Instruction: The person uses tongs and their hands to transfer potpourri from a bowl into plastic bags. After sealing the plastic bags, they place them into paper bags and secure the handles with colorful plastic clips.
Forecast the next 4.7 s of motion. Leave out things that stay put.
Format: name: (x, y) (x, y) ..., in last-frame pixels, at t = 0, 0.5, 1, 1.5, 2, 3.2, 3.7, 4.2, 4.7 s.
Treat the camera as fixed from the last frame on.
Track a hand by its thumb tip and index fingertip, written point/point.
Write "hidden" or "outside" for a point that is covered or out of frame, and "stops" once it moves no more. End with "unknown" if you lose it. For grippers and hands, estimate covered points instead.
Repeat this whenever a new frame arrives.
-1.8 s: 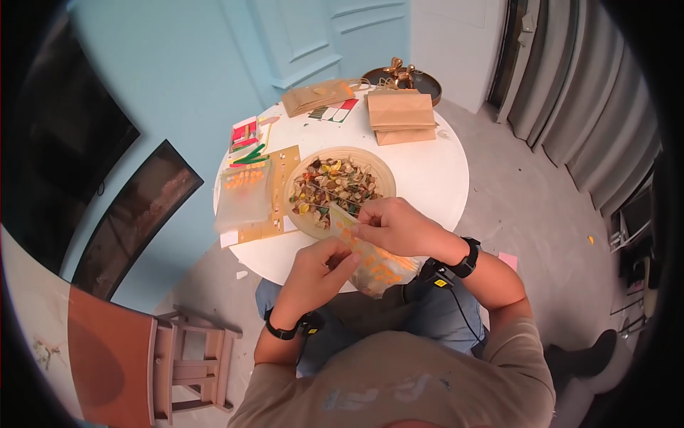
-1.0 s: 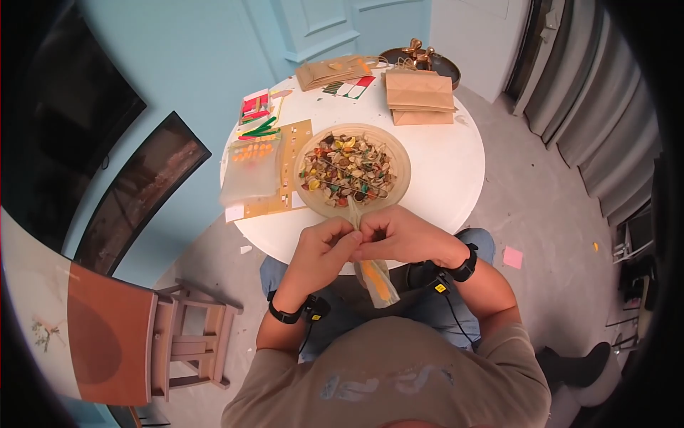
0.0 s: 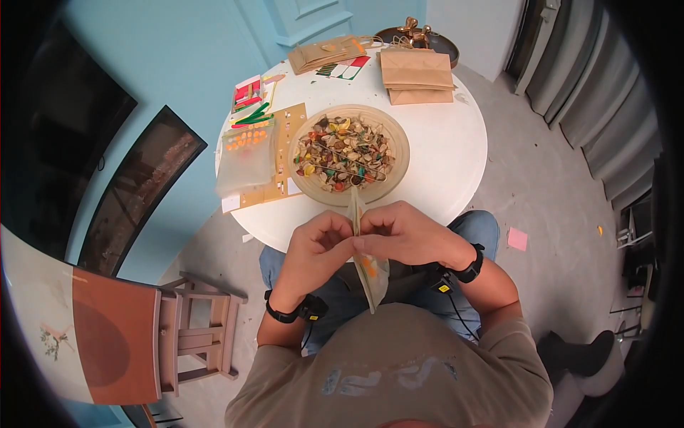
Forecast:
translucent zip bag with orange print: (368, 262) (375, 260) (367, 234) (383, 231) (396, 173) (405, 84) (373, 92) (321, 112) (330, 93)
metal tongs: hidden hidden hidden hidden hidden (357, 156) (298, 140) (283, 150) (280, 151)
left hand: (354, 237)/(351, 236) (359, 240)/(362, 240) (329, 239)/(327, 225) (362, 268)/(346, 266) (385, 201)/(378, 202) (359, 178)/(366, 166) (294, 144)/(280, 127) (276, 153)/(260, 141) (279, 153)/(266, 147)
right hand: (360, 245)/(364, 250) (363, 234)/(367, 242) (387, 214)/(398, 222) (417, 196)/(421, 214) (453, 253)/(384, 219) (447, 66)/(435, 60) (393, 69)/(393, 63) (315, 110)/(320, 80) (324, 78)/(336, 55)

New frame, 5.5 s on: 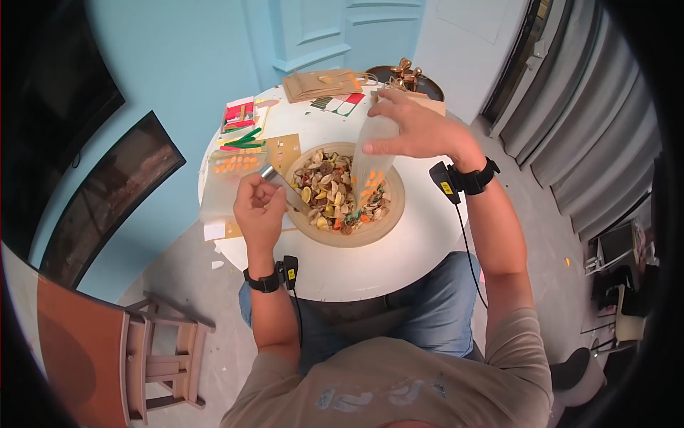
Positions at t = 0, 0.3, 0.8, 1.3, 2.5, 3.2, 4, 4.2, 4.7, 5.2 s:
translucent zip bag with orange print: (374, 155) (383, 154) (389, 127) (389, 116) (408, 148) (378, 176) (420, 195) (407, 219) (368, 209) (236, 177)
metal tongs: (283, 187) (280, 187) (273, 188) (323, 194) hidden hidden hidden hidden hidden (370, 189)
left hand: (280, 190)/(267, 178) (275, 189)/(262, 178) (268, 188)/(255, 177) (316, 205)/(314, 183) (344, 169)/(350, 158) (300, 147)/(306, 144) (337, 225)/(340, 224) (358, 212)/(363, 203) (316, 193)/(313, 197) (213, 166)/(202, 167)
right hand: (368, 151)/(374, 112) (411, 159)/(387, 117) (405, 97)/(411, 95) (420, 93)/(423, 95) (444, 172)/(432, 157) (433, 208)/(421, 193) (471, 166)/(453, 154) (444, 179)/(422, 171) (429, 188)/(410, 186) (424, 208)/(414, 216)

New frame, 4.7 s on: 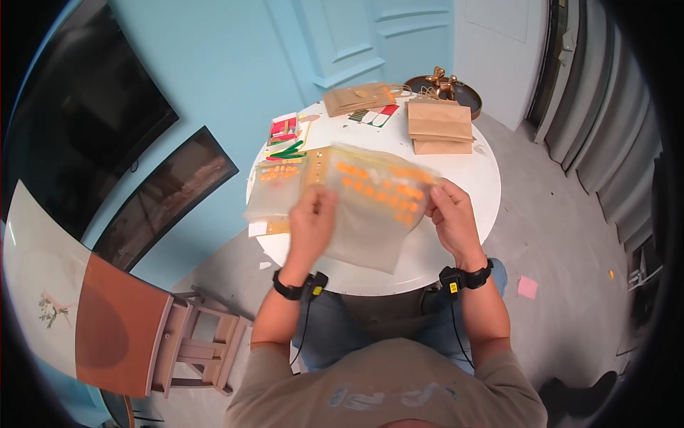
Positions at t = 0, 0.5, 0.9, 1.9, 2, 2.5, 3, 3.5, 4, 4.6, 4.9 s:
translucent zip bag with orange print: (372, 205) (279, 184) stops
left hand: (330, 192)/(330, 197) (258, 174)/(250, 175) (275, 178)/(258, 166) (287, 178)/(266, 159) (289, 180)/(268, 158) (288, 188)/(267, 165) (269, 184)/(266, 197) (306, 179)/(303, 190) (294, 206)/(284, 203) (294, 214)/(288, 202) (291, 206)/(289, 205)
right hand: (433, 188)/(418, 187) (433, 208)/(424, 215) (423, 207)/(415, 216) (443, 149)/(444, 144) (440, 144)/(441, 141) (456, 148)/(455, 145) (450, 148)/(453, 172) (450, 162)/(446, 178) (437, 167)/(437, 189) (431, 173)/(431, 194) (432, 174)/(432, 195)

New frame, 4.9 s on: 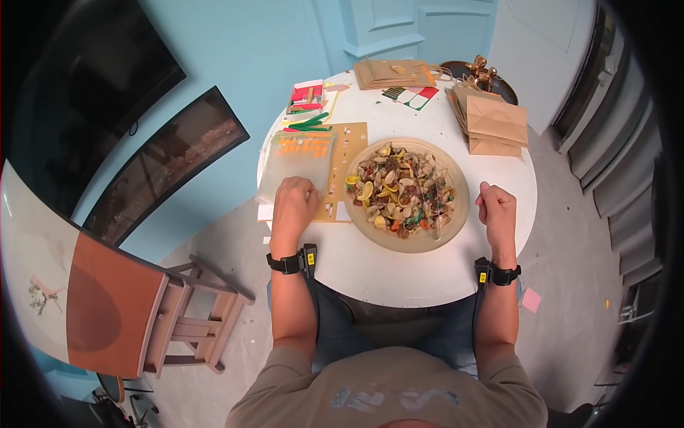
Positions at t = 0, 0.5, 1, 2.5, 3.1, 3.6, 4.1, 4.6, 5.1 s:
stack of brown paper bags: (493, 124) (493, 124) (493, 124) (487, 123) (482, 115) (488, 123) (480, 112) (489, 121) (492, 124)
left hand: (313, 192)/(310, 190) (315, 194)/(312, 190) (294, 180)/(294, 184) (291, 185)/(287, 185) (288, 186)/(284, 186) (289, 185)/(285, 187) (288, 183)/(285, 186) (280, 180)/(279, 182) (285, 186)/(284, 185)
right hand: (483, 182)/(479, 206) (486, 186)/(481, 209) (482, 186)/(479, 209) (471, 141)/(474, 119) (489, 92)/(495, 98) (474, 137)/(475, 128) (492, 111)/(491, 106) (484, 139)/(483, 118) (425, 176)/(412, 176)

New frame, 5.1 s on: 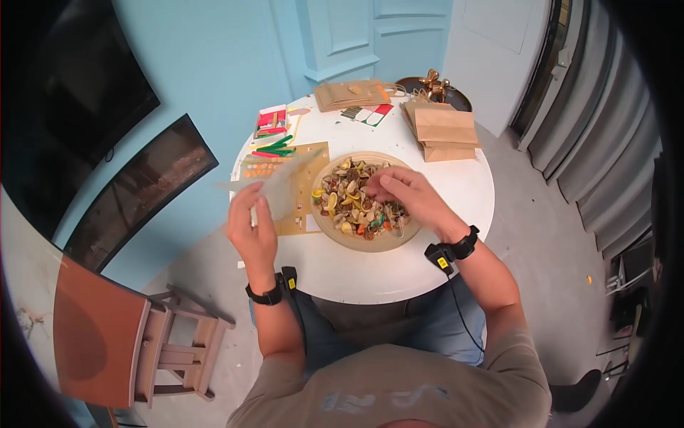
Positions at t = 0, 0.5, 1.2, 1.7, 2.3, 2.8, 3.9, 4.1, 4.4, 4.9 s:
translucent zip bag with orange print: (273, 182) (311, 209) (292, 193) (319, 202) (325, 191) (403, 182) (442, 191) (444, 189) (440, 188) (431, 188)
metal tongs: (394, 211) (394, 211) (394, 211) (394, 211) hidden hidden (392, 189) (393, 178) (359, 156) (360, 173)
left hand: (260, 197)/(259, 196) (293, 281)/(291, 261) (332, 207)/(322, 212) (341, 221)/(331, 224) (316, 214)/(311, 217) (359, 191)/(345, 205) (397, 206)/(379, 189) (387, 196)/(374, 183) (336, 167)/(346, 165) (351, 187)/(340, 184)
right hand: (381, 179)/(370, 181) (384, 197)/(363, 200) (333, 222)/(339, 224) (339, 201)/(341, 219) (360, 202)/(361, 202) (447, 185)/(451, 171) (461, 176)/(463, 184) (463, 175)/(465, 183) (461, 175)/(462, 183) (450, 176)/(452, 184)

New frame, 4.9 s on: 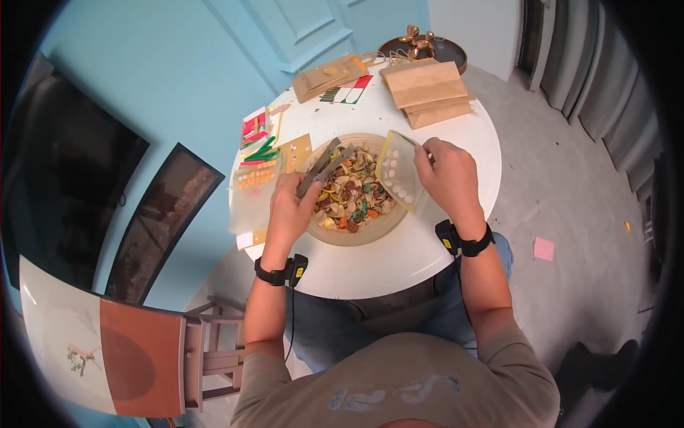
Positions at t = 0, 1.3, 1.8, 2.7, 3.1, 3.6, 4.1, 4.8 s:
translucent zip bag with orange print: (401, 168) (410, 177) (414, 169) (407, 171) (403, 179) (414, 173) (409, 176) (408, 177)
metal tongs: (323, 168) (288, 177) (290, 178) (305, 170) (376, 185) (300, 181) (312, 186) (377, 187)
left hand: (318, 184)/(309, 183) (284, 182)/(303, 176) (284, 195)/(275, 183) (298, 184)/(289, 175) (374, 204)/(368, 184) (293, 197)/(284, 187) (305, 198)/(299, 194) (365, 200)/(359, 184)
right hand: (420, 149)/(427, 157) (427, 169)/(420, 146) (435, 159)/(429, 137) (426, 162)/(420, 142) (421, 164)/(417, 150) (433, 157)/(429, 149) (428, 158)/(424, 150) (426, 159)/(424, 151)

